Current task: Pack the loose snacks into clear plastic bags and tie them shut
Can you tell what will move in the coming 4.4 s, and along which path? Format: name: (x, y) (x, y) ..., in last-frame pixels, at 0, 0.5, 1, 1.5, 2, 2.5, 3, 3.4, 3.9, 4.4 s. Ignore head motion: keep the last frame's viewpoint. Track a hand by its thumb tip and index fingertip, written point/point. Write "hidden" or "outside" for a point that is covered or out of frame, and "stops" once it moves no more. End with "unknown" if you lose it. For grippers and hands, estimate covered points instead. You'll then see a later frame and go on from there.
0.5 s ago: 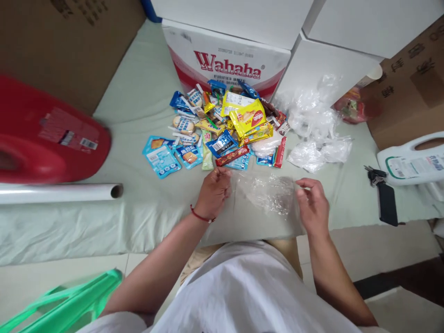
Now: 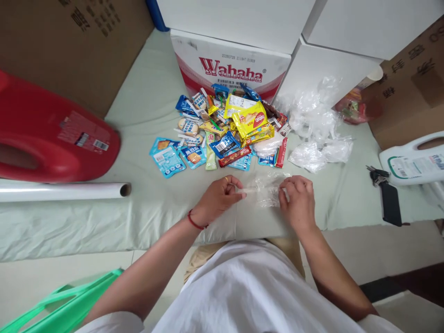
clear plastic wrap sheet: (265, 190) (259, 188) (264, 199) (246, 203) (248, 192) (255, 190) (257, 192) (251, 189) (244, 198) (253, 194)
left hand: (248, 196)/(242, 190) (226, 177)/(223, 176) (226, 181)/(220, 173) (239, 214)/(239, 213) (224, 191)/(217, 198) (238, 185)/(236, 201) (242, 190)/(240, 207) (221, 172)/(223, 192) (205, 170)/(199, 174) (232, 205)/(236, 185)
right hand: (283, 190)/(278, 189) (279, 193)/(282, 199) (303, 185)/(301, 189) (280, 191)/(283, 194) (300, 171)/(304, 168) (269, 179)/(268, 196) (272, 187)/(273, 195) (272, 196)/(277, 199) (281, 207)/(286, 213) (280, 203)/(286, 208)

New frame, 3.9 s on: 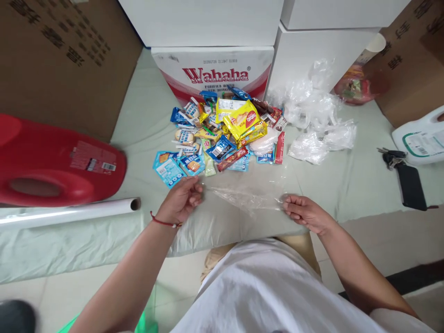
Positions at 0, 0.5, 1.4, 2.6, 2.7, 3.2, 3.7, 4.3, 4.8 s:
clear plastic wrap sheet: (244, 200) (251, 195) (255, 207) (259, 204) (258, 204) (257, 204) (252, 207) (253, 210) (251, 211)
red stick snack packet: (279, 148) (279, 148) (279, 148) (280, 142) (280, 143) (286, 149) (203, 150) (255, 187) (244, 193)
light green snack packet: (209, 161) (209, 161) (209, 161) (209, 161) (209, 161) (209, 161) (222, 174) (239, 190) (231, 199)
left hand: (202, 177)/(198, 181) (231, 209)/(232, 189) (236, 198)/(236, 186) (239, 206)/(230, 181) (240, 206)/(230, 181) (240, 206)/(231, 182) (238, 206)/(231, 187) (243, 212)/(227, 180) (241, 211)/(223, 178)
right hand: (282, 205)/(290, 210) (280, 201)/(288, 205) (286, 204)/(287, 203) (277, 148)/(283, 149) (276, 149)/(283, 149) (275, 158)/(277, 159) (201, 164)/(209, 160) (261, 195)/(262, 194) (253, 196)/(253, 192)

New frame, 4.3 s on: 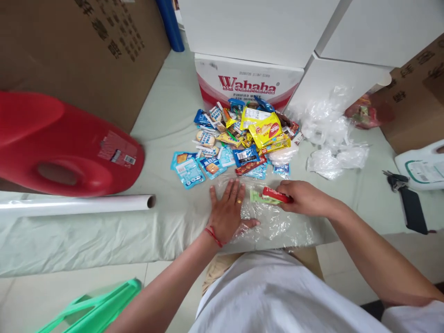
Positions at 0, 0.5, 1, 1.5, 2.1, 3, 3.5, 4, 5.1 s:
clear plastic wrap sheet: (269, 218) (267, 219) (266, 219) (264, 220) (272, 211) (267, 208) (268, 214) (267, 217) (269, 218)
red stick snack packet: (275, 195) (263, 200) (252, 202) (260, 206) (267, 208) stops
light green snack packet: (259, 197) (249, 206) (251, 209) (250, 211) (264, 215) stops
pair of red snack bars: hidden hidden hidden (289, 124) (289, 124) (288, 126) (309, 124) (277, 187) (262, 199)
left hand: (259, 219)/(245, 186) (256, 219)/(241, 184) (254, 216)/(240, 183) (253, 213)/(241, 184) (254, 220)/(245, 187) (253, 216)/(246, 189) (250, 212)/(245, 188) (247, 210)/(242, 185) (250, 214)/(244, 185)
right hand: (282, 204)/(282, 203) (270, 204)/(269, 201) (263, 207)/(259, 202) (268, 210)/(268, 208) (301, 149)/(296, 148) (285, 121)/(289, 122) (323, 109)/(321, 111) (296, 177)/(297, 180) (279, 200)/(270, 191)

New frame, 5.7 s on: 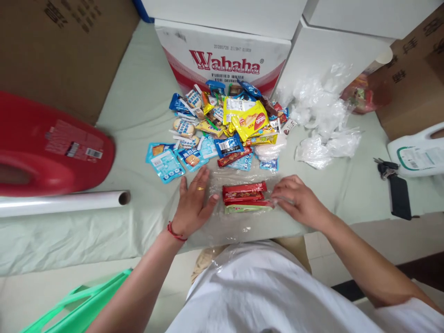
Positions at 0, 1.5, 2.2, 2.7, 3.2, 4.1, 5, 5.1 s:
clear plastic wrap sheet: (246, 209) (236, 190) (237, 195) (237, 200) (234, 201) (257, 206) stops
red stick snack packet: (246, 203) (246, 203) (251, 202) hidden hidden (254, 213) stops
light green snack packet: (244, 209) (244, 209) (252, 209) hidden hidden (258, 221) stops
pair of red snack bars: (244, 191) (244, 191) (242, 193) (241, 195) (238, 196) (251, 200) stops
left hand: (216, 193)/(211, 169) (242, 203)/(251, 194) (241, 205)/(248, 193) (211, 198)/(204, 181) (201, 188)/(197, 180) (249, 210)/(244, 191) (257, 214)/(245, 191) (257, 214)/(245, 192)
right hand: (276, 199)/(270, 199) (261, 170)/(258, 172) (249, 188)/(248, 189) (244, 222)/(233, 214) (242, 226)/(233, 220) (271, 177)/(273, 184) (277, 215)/(282, 215) (275, 212)/(282, 214)

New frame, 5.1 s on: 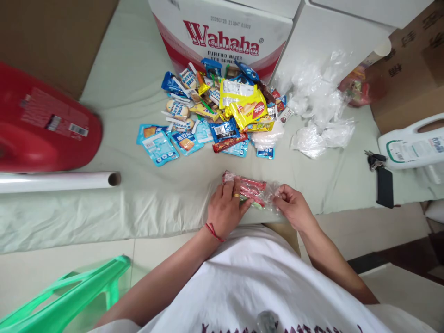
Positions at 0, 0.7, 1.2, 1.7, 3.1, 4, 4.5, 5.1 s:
clear plastic wrap sheet: (253, 192) (244, 186) (239, 186) (233, 186) (274, 181) (327, 159) (340, 125) (357, 79)
pair of red snack bars: (246, 185) (244, 182) (236, 180) (233, 181) (281, 178) (340, 155) hidden hidden
left hand: (251, 199)/(239, 178) (246, 207)/(244, 181) (245, 202)/(244, 182) (228, 195)/(231, 174) (268, 176)/(268, 192) (286, 167)/(289, 167) unknown
right hand: (268, 196)/(275, 199) (243, 212)/(235, 187) (251, 202)/(245, 183) (243, 201)/(239, 180) (273, 181)/(267, 178) (328, 162)/(330, 157) unknown

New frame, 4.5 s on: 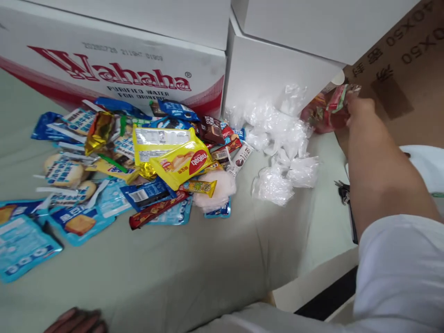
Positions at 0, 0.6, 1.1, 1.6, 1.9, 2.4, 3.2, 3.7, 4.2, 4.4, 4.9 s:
clear plastic wrap sheet: (305, 171) (317, 120) stops
crumpled clear plastic wrap: hidden (278, 152) (260, 162) (159, 295) (149, 289) (144, 282) (156, 274) (164, 268) (165, 252) (164, 251) (153, 259)
crumpled whitish plastic wad: (216, 190) (216, 190) (216, 190) (216, 190) (216, 190) (264, 170) (243, 176) stops

